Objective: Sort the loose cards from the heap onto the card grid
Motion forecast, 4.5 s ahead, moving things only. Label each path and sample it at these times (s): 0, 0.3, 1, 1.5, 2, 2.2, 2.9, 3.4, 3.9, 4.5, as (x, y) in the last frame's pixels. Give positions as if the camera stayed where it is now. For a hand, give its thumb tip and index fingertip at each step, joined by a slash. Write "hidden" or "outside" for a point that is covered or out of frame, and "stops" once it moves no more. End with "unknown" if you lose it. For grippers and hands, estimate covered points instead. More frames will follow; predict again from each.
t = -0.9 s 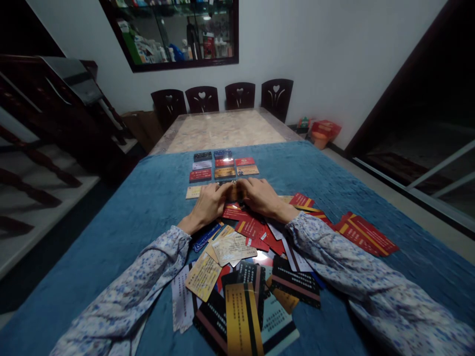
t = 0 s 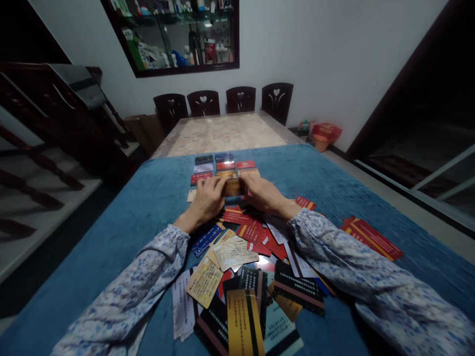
gold card: (232, 186) (228, 177) stops
left hand: (221, 196)/(227, 180) (218, 186)/(222, 172) (217, 181)/(220, 176) (216, 181)/(219, 180) (215, 182)/(218, 182) (216, 182)/(218, 182) (218, 183)/(220, 182) (224, 188)/(228, 181) (238, 199)/(240, 196) (248, 214)/(243, 208)
right hand: (247, 191)/(238, 182) (240, 181)/(235, 172) (233, 180)/(234, 174) (233, 181)/(233, 177) (235, 179)/(234, 177) (236, 179)/(233, 178) (235, 177)/(234, 172) (249, 178)/(249, 179) (260, 200)/(256, 197) (264, 210)/(254, 201)

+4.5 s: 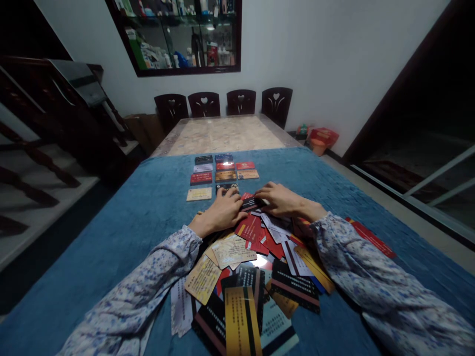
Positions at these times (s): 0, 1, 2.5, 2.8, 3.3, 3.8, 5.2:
black card with white text: (251, 204) (250, 206) (247, 196) (246, 196) (245, 194) (246, 191) (207, 160)
left hand: (247, 214)/(242, 207) (243, 212)/(239, 213) (233, 198)/(242, 193) (233, 199)/(241, 194) (230, 196)/(240, 190) (232, 197)/(240, 185) (198, 170)/(202, 158)
right hand: (262, 210)/(252, 201) (258, 209)/(254, 207) (259, 198)/(251, 190) (258, 198)/(250, 189) (253, 201)/(249, 187) (253, 198)/(251, 186) (219, 166)/(215, 157)

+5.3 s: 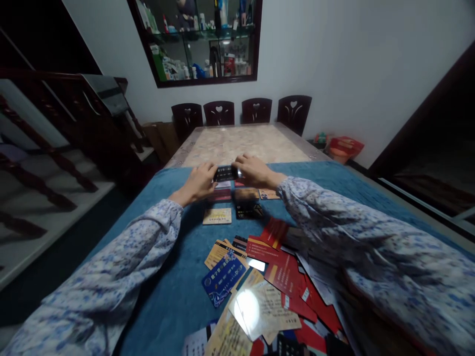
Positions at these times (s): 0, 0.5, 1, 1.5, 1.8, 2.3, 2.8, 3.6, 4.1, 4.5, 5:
left hand: (215, 182)/(219, 171) (212, 177)/(216, 171) (212, 177)/(217, 174) (212, 178)/(217, 176) (212, 178)/(216, 177) (211, 178)/(216, 177) (212, 176)/(214, 174) (219, 184)/(223, 183) (237, 205)/(243, 204) (260, 228)/(261, 225) (280, 247)/(271, 237)
right hand: (237, 179)/(233, 169) (232, 173)/(229, 167) (230, 175)/(228, 170) (231, 175)/(228, 171) (233, 176)/(227, 171) (232, 175)/(229, 171) (233, 173)/(229, 168) (252, 179)/(252, 184) (272, 204)/(272, 208) (279, 225)/(272, 222) (284, 234)/(264, 224)

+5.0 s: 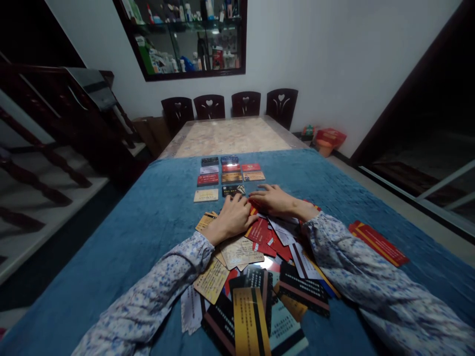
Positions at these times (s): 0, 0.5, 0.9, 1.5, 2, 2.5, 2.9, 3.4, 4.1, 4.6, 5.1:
red card with yellow stripe: (252, 208) (250, 208) (249, 207) (247, 204) (246, 201) (245, 200) (244, 199) (244, 198) (244, 196) (244, 194) (242, 188)
left hand: (257, 216)/(251, 211) (255, 216)/(244, 215) (247, 215)/(240, 215) (236, 208)/(235, 213) (231, 202)/(237, 203) (231, 199)/(237, 197) (231, 198)/(236, 196) (233, 201)/(237, 194) (233, 203)/(237, 195) (233, 200)/(236, 195) (232, 196)/(234, 184)
right hand: (262, 208)/(247, 202) (256, 207)/(250, 204) (256, 209)/(251, 207) (256, 203)/(252, 205) (258, 199)/(251, 199) (257, 199)/(250, 193) (255, 199)/(250, 192) (254, 199)/(249, 191) (254, 200)/(247, 187) (256, 197)/(248, 187) (254, 192)/(246, 181)

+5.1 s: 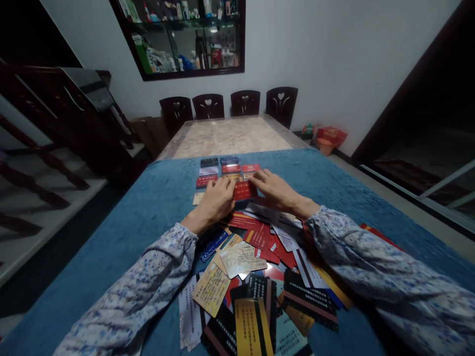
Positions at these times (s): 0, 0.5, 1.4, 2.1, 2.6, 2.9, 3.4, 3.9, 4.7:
red card with yellow stripe: (243, 190) (234, 170) (231, 167) stops
left hand: (232, 199)/(234, 186) (226, 177)/(227, 171) (222, 172)/(224, 170) (221, 173)/(224, 173) (221, 174)/(224, 174) (221, 174)/(224, 174) (222, 170)/(225, 171) (226, 178)/(228, 178) (244, 204)/(250, 202)
right hand: (255, 194)/(247, 182) (244, 175)/(243, 170) (238, 172)/(238, 168) (238, 173)/(238, 169) (240, 172)/(239, 170) (240, 172)/(239, 170) (241, 168)/(239, 164) (251, 167)/(250, 171) (264, 198)/(263, 199)

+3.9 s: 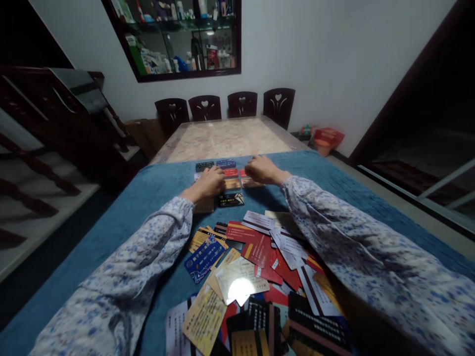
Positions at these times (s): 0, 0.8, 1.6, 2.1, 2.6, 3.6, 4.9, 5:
pale lavender card with black stripe: (259, 222) (259, 222) (253, 222) (250, 223) (250, 224) (250, 215) (247, 212) (246, 211)
left hand: (223, 184)/(226, 184) (243, 213)/(249, 210) (248, 230)/(251, 222) (244, 232)/(245, 227) (244, 230)/(242, 234) (234, 213)/(236, 218) (232, 213)/(240, 203) (231, 213)/(240, 203)
right hand: (250, 172)/(248, 176) (263, 206)/(262, 206) (259, 234)/(267, 225) (259, 233)/(257, 226) (263, 233)/(260, 228) (260, 211)/(261, 215) (259, 213)/(250, 200) (259, 213)/(249, 200)

